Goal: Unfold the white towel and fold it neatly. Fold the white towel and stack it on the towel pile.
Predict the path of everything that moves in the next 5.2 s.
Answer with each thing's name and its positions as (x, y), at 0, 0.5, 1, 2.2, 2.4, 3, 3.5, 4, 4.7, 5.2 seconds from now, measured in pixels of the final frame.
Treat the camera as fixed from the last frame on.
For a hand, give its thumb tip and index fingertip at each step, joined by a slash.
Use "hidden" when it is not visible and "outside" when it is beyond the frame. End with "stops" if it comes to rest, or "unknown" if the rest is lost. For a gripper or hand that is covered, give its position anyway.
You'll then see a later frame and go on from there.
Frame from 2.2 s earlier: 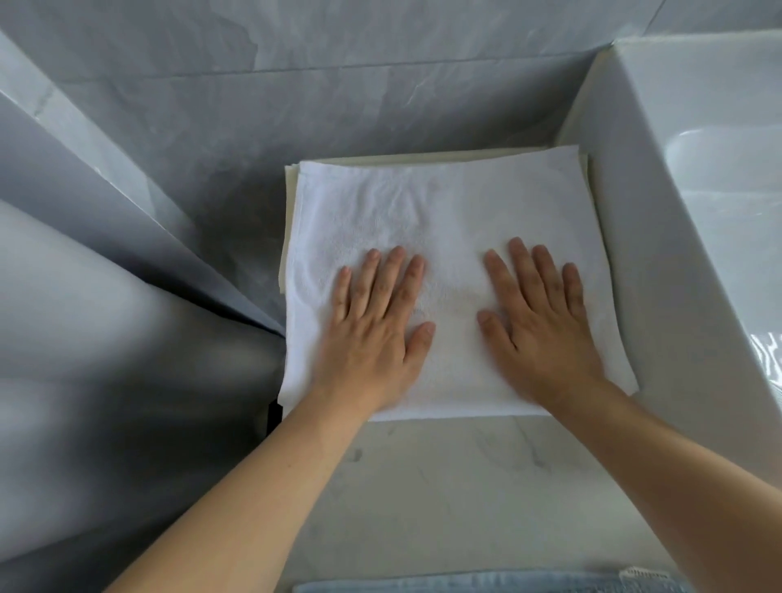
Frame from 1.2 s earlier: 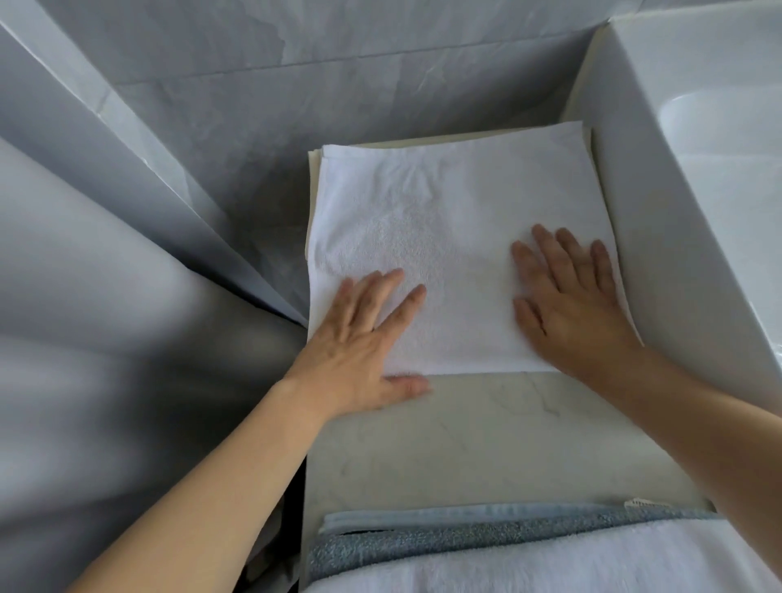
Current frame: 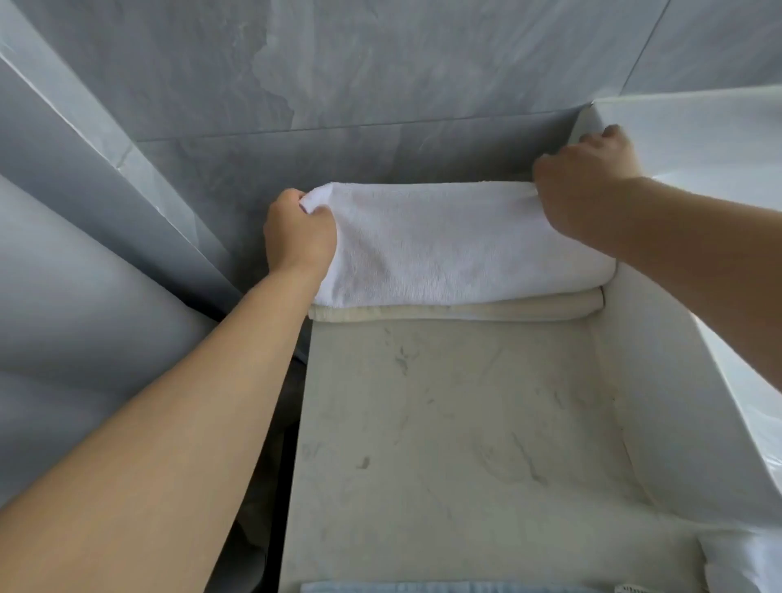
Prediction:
left hand: (314, 211)/(319, 213) (329, 201)/(323, 211) (329, 208)/(319, 211) (389, 255)/(368, 214) (383, 253)/(369, 214) (406, 319)/(392, 272) (421, 381)/(415, 333) outside outside outside
right hand: (565, 189)/(560, 174) (512, 208)/(515, 180) (480, 246)/(487, 206) (503, 255)/(510, 216) (504, 255)/(512, 218) (514, 333)/(514, 290) (523, 395)/(510, 360) outside/(605, 553) outside outside

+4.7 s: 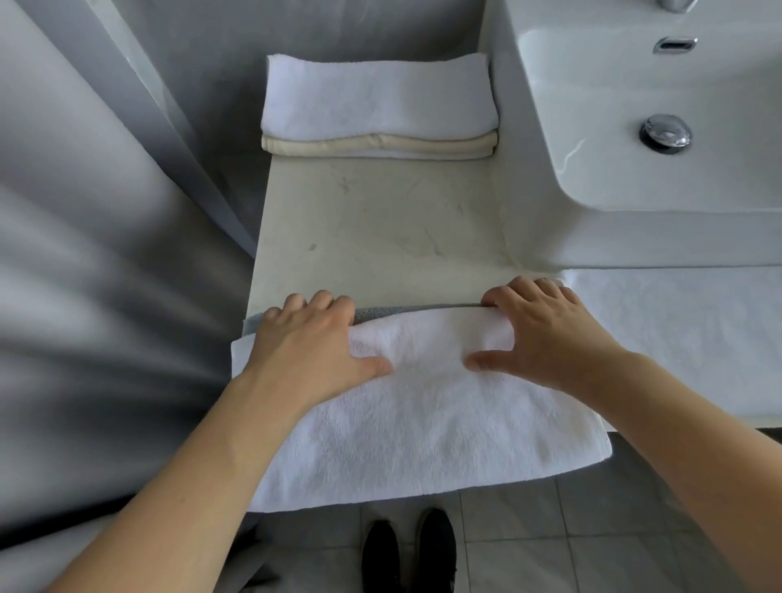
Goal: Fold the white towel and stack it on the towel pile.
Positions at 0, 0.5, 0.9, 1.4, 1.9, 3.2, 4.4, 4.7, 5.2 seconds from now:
white terry towel: (422, 410) (423, 395) (412, 386) (406, 390) (448, 386) outside outside outside outside
left hand: (395, 358)/(349, 326) (340, 377)/(314, 334) (346, 388)/(302, 357) (297, 365)/(293, 355) (386, 304)/(359, 284) outside outside outside outside
right hand: (464, 362)/(481, 302) (489, 332)/(519, 314) (524, 331)/(535, 355) (535, 337)/(550, 374) (582, 310)/(585, 364) outside outside outside outside

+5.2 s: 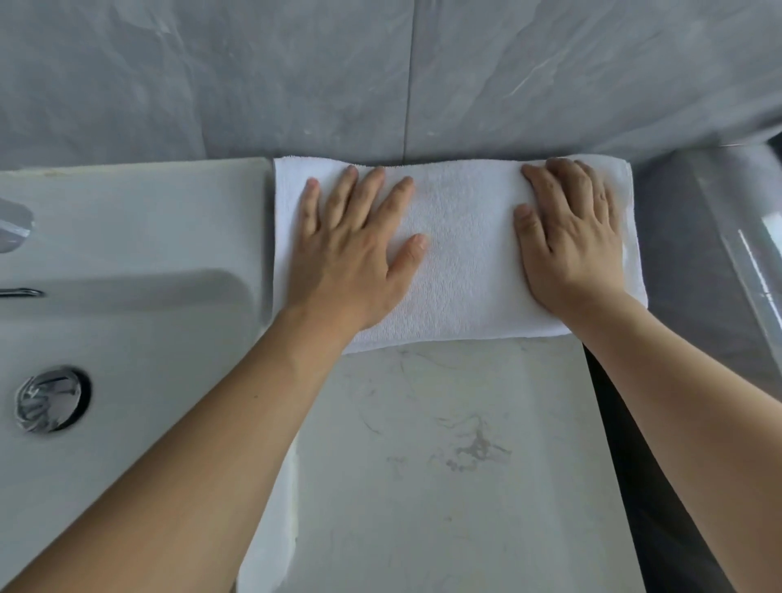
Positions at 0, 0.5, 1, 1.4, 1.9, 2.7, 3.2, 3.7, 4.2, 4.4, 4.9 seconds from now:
white terry towel: (458, 251) (457, 242) (458, 270) stops
left hand: (415, 235)/(401, 177) (410, 223)/(388, 162) (400, 401)/(377, 321) outside/(144, 550) outside outside outside outside outside outside outside
right hand: (527, 204)/(535, 166) (540, 213)/(560, 155) (509, 418)/(545, 343) outside/(324, 586) outside outside outside outside outside outside outside

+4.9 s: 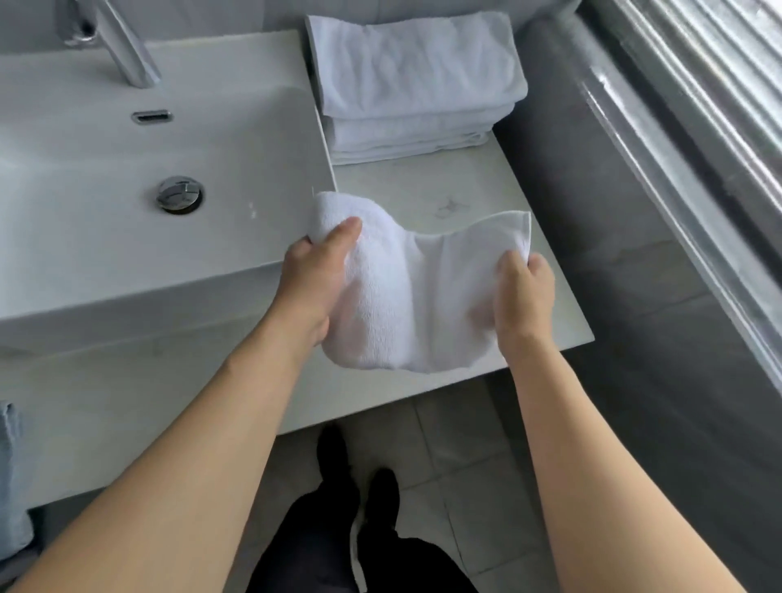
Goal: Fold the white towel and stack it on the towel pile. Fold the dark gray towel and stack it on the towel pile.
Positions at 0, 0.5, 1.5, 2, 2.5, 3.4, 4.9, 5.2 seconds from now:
white terry towel: (422, 293) (422, 172) (418, 90) (415, 95) (413, 98) (422, 59) stops
dark gray towel: (10, 483) (10, 483) (10, 483) (10, 483) (10, 483) (10, 483) (1, 498) (42, 476)
left hand: (361, 219)/(355, 232) (344, 94)/(345, 117) (345, 5)/(320, 35) (323, 18)/(299, 26) (372, 40)/(344, 6) (323, 145)/(306, 112) outside outside
right hand: (506, 265)/(514, 276) (518, 140)/(515, 149) (510, 11)/(511, 31) (508, 25)/(515, 36) (441, 39)/(450, 16) (392, 139)/(395, 105) outside/(22, 424) (42, 409)/(53, 391)

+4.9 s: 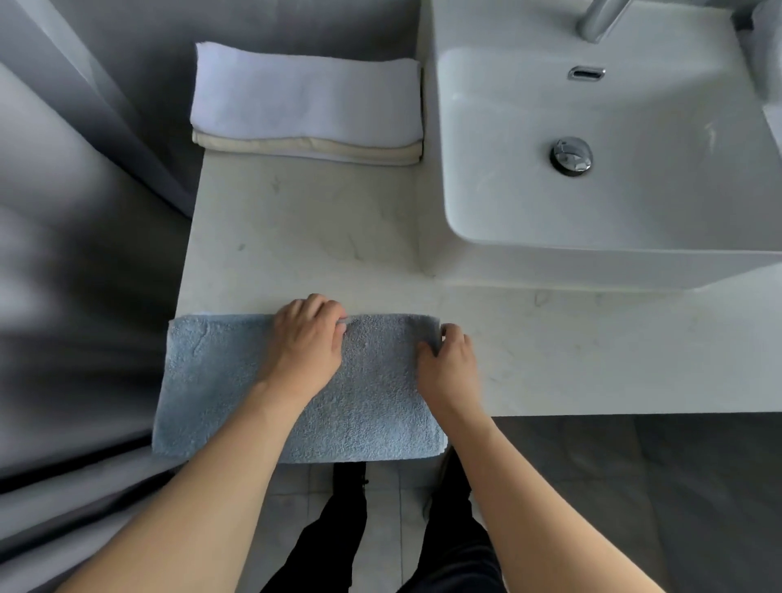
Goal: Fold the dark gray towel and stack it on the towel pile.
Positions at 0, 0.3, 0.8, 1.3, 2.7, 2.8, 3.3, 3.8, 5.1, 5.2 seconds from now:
dark gray towel: (312, 391) (344, 382) (392, 372) (396, 375) (629, 365) (689, 365) outside outside outside outside
left hand: (335, 328)/(334, 324) (366, 313)/(360, 311) (326, 336)/(277, 322) (317, 380)/(315, 351) (629, 313)/(643, 309) (702, 312)/(693, 303) outside outside outside outside
right hand: (427, 344)/(433, 339) (467, 331)/(466, 316) (493, 332)/(520, 326) (484, 338)/(506, 332) (714, 369)/(706, 371) outside outside outside outside outside

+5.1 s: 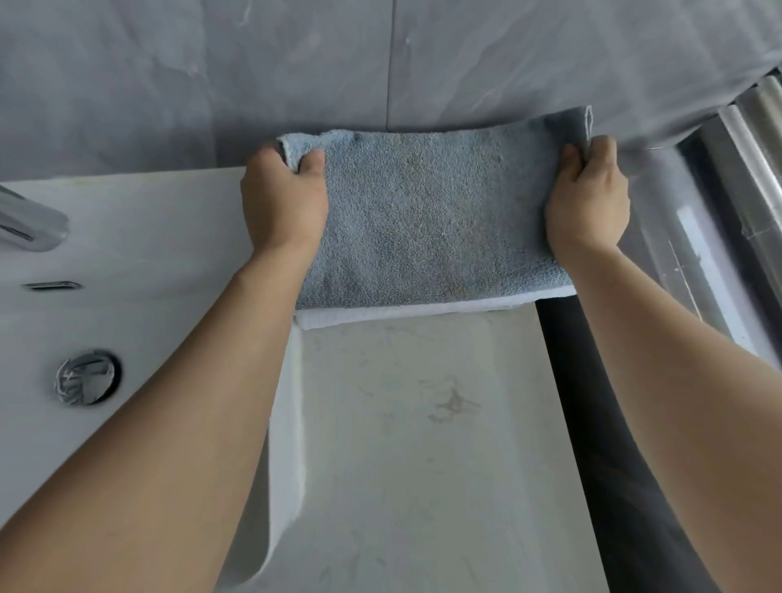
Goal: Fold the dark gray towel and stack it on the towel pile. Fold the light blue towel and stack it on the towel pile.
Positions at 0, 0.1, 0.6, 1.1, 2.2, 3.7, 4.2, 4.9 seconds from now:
light blue towel: outside outside outside outside outside (69, 582) (145, 578) (339, 494)
left hand: (310, 141)/(299, 157) (312, 139)/(296, 156) (308, 141)/(271, 148) (319, 211)/(303, 179) outside outside outside outside
right hand: (580, 147)/(585, 164) (578, 148)/(583, 165) (579, 164)/(588, 169) (498, 227)/(522, 185) (25, 576)/(40, 517) outside outside outside

